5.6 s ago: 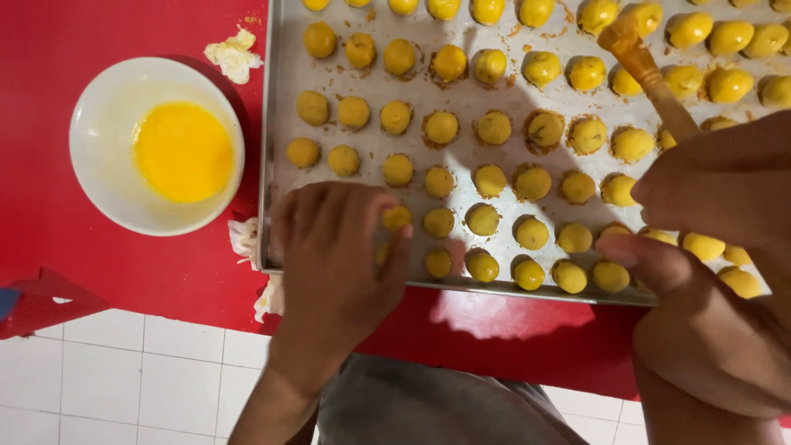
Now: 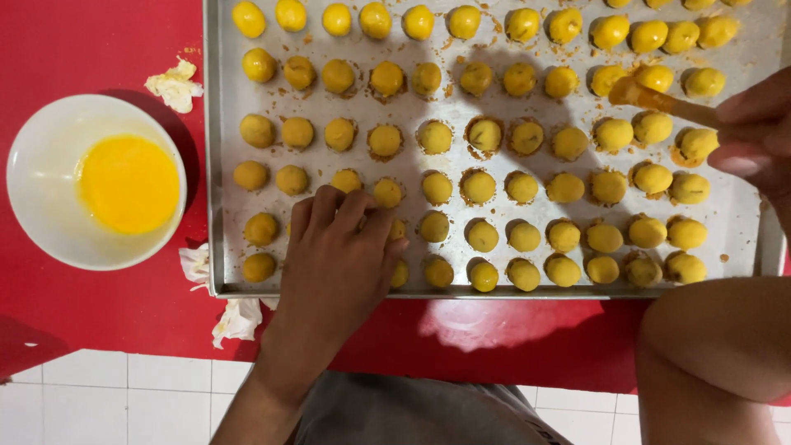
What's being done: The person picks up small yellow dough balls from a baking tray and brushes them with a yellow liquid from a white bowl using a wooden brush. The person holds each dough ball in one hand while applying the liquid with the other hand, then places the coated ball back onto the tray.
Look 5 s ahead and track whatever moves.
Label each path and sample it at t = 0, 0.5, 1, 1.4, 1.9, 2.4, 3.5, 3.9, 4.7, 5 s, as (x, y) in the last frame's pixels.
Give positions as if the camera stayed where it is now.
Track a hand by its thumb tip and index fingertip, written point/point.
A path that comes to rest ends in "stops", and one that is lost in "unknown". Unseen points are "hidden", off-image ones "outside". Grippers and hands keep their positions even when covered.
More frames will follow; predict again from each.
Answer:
wooden brush: hidden hidden hidden (709, 128) (723, 138) (730, 138) (588, 64) (304, 175) (131, 149) (139, 134)
small yellow dough ball: (392, 230) (391, 229) (386, 248) (393, 251) (401, 242) (404, 229) (263, 251) (142, 287) (139, 306) (137, 305)
left hand: (397, 244)/(389, 216) (399, 244)/(380, 220) (389, 275)/(388, 220) (392, 279)/(401, 215) (424, 259)/(411, 228) (424, 256)/(418, 206) (253, 276)/(266, 218) (129, 313)/(146, 252) (128, 329)/(146, 285) (127, 330)/(144, 284)

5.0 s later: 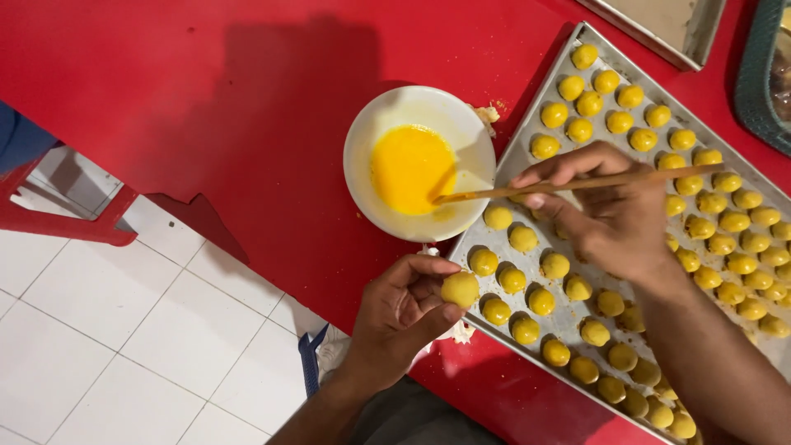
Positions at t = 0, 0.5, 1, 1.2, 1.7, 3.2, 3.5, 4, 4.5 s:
wooden brush: (581, 184) (601, 173) (603, 186) (641, 223) (674, 301) (688, 318) (699, 328) stops
small yellow dough ball: (460, 289) (457, 283) (452, 273) (458, 270) (470, 274) (471, 277) (475, 276) (478, 286) (476, 285)
left hand: (460, 309)/(453, 271) (457, 302)/(456, 267) (448, 288)/(446, 254) (453, 286)/(449, 250) (467, 291)/(456, 254) (466, 292)/(458, 255) (468, 291)/(462, 257) (471, 296)/(471, 260) (464, 291)/(465, 264)
right hand: (530, 195)/(544, 190) (549, 179)/(574, 173) (592, 187)/(606, 192) (640, 228)/(656, 233) (636, 305)/(672, 295) (654, 324)/(695, 315) (656, 332)/(703, 326) (657, 339)/(707, 329) (660, 339)/(709, 330)

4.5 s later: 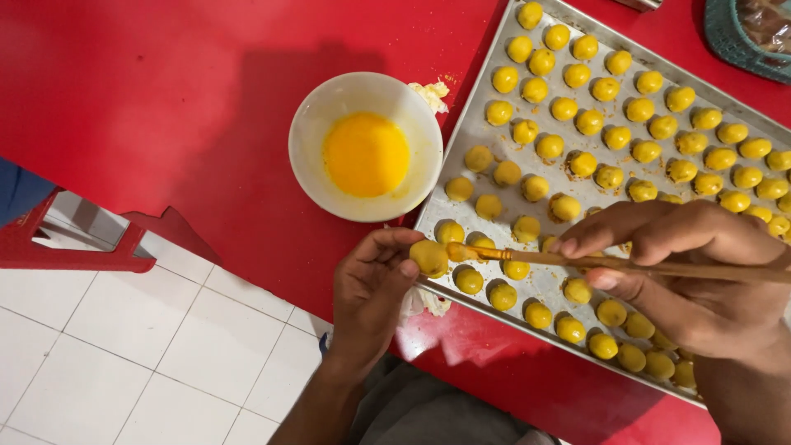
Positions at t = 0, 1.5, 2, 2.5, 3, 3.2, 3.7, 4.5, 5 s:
wooden brush: (630, 265) (501, 173) (530, 153) (539, 134) (528, 142) (531, 129) (553, 181) (574, 242) (573, 261)
small yellow dough ball: (428, 257) (387, 253) (389, 250) (386, 250) (386, 248) (385, 246) (391, 243) (391, 248) (389, 250)
left hand: (415, 264)/(417, 238) (381, 267)/(375, 237) (383, 265)/(376, 234) (379, 262)/(371, 236) (377, 261)/(371, 235) (378, 259)/(371, 233) (383, 256)/(376, 232) (386, 260)/(375, 237) (379, 262)/(371, 235)
right hand: (595, 282)/(630, 265) (456, 183)/(466, 180) (478, 164)/(492, 163) (490, 148)/(513, 140) (482, 158)/(500, 151) (499, 137)/(518, 132) (513, 199)/(536, 185) (521, 262)/(542, 245) (533, 278)/(554, 267)

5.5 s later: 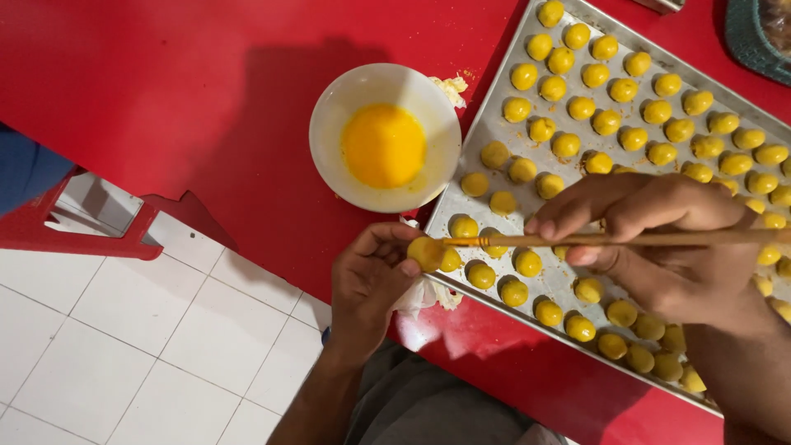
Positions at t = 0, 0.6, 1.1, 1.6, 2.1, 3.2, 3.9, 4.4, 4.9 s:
wooden brush: (620, 240) (613, 286) (616, 239) (620, 281) (629, 260) (634, 260) (633, 276) (626, 289) (636, 290)
small yellow dough ball: (425, 255) (421, 252) (434, 268) (426, 260) (436, 275) (441, 281) (429, 268) (429, 260) (439, 264)
left hand: (416, 263)/(414, 236) (412, 259)/(407, 230) (425, 275)/(416, 231) (418, 268)/(404, 227) (425, 285)/(414, 233) (433, 289)/(423, 238) (419, 278)/(408, 226) (421, 268)/(408, 229) (438, 280)/(432, 245)
right hand: (575, 258)/(606, 236) (560, 294)/(569, 290) (577, 263)/(606, 237) (582, 292)/(591, 289) (591, 277)/(617, 262) (589, 277)/(612, 269) (595, 293)/(616, 274) (563, 302)/(575, 297) (570, 304)/(585, 292)

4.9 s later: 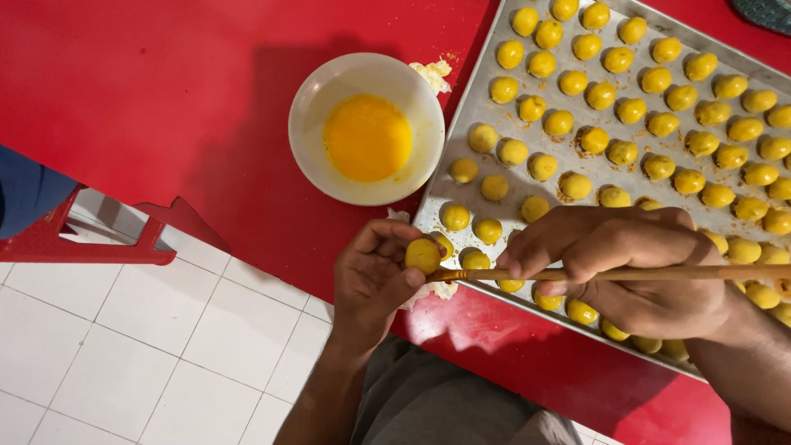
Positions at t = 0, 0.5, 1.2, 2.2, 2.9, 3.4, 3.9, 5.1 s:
wooden brush: (613, 273) (626, 268) (620, 249) (526, 94) (556, 99) (589, 174) (598, 177) (597, 191)
small yellow dough ball: (423, 256) (422, 257) (411, 250) (393, 232) (400, 232) (400, 232) (423, 240) (419, 247)
left hand: (421, 272)/(416, 237) (422, 276)/(420, 236) (412, 268)/(393, 226) (402, 249)/(378, 215) (409, 248)/(380, 212) (408, 247)/(377, 212) (433, 259)/(401, 216) (428, 265)/(390, 223)
right hand: (549, 291)/(560, 278) (588, 284)/(602, 271) (597, 251)/(596, 251) (472, 121)/(488, 107) (537, 112)/(549, 112) (536, 203)/(555, 182) (534, 209)/(563, 185) (545, 218)/(572, 193)

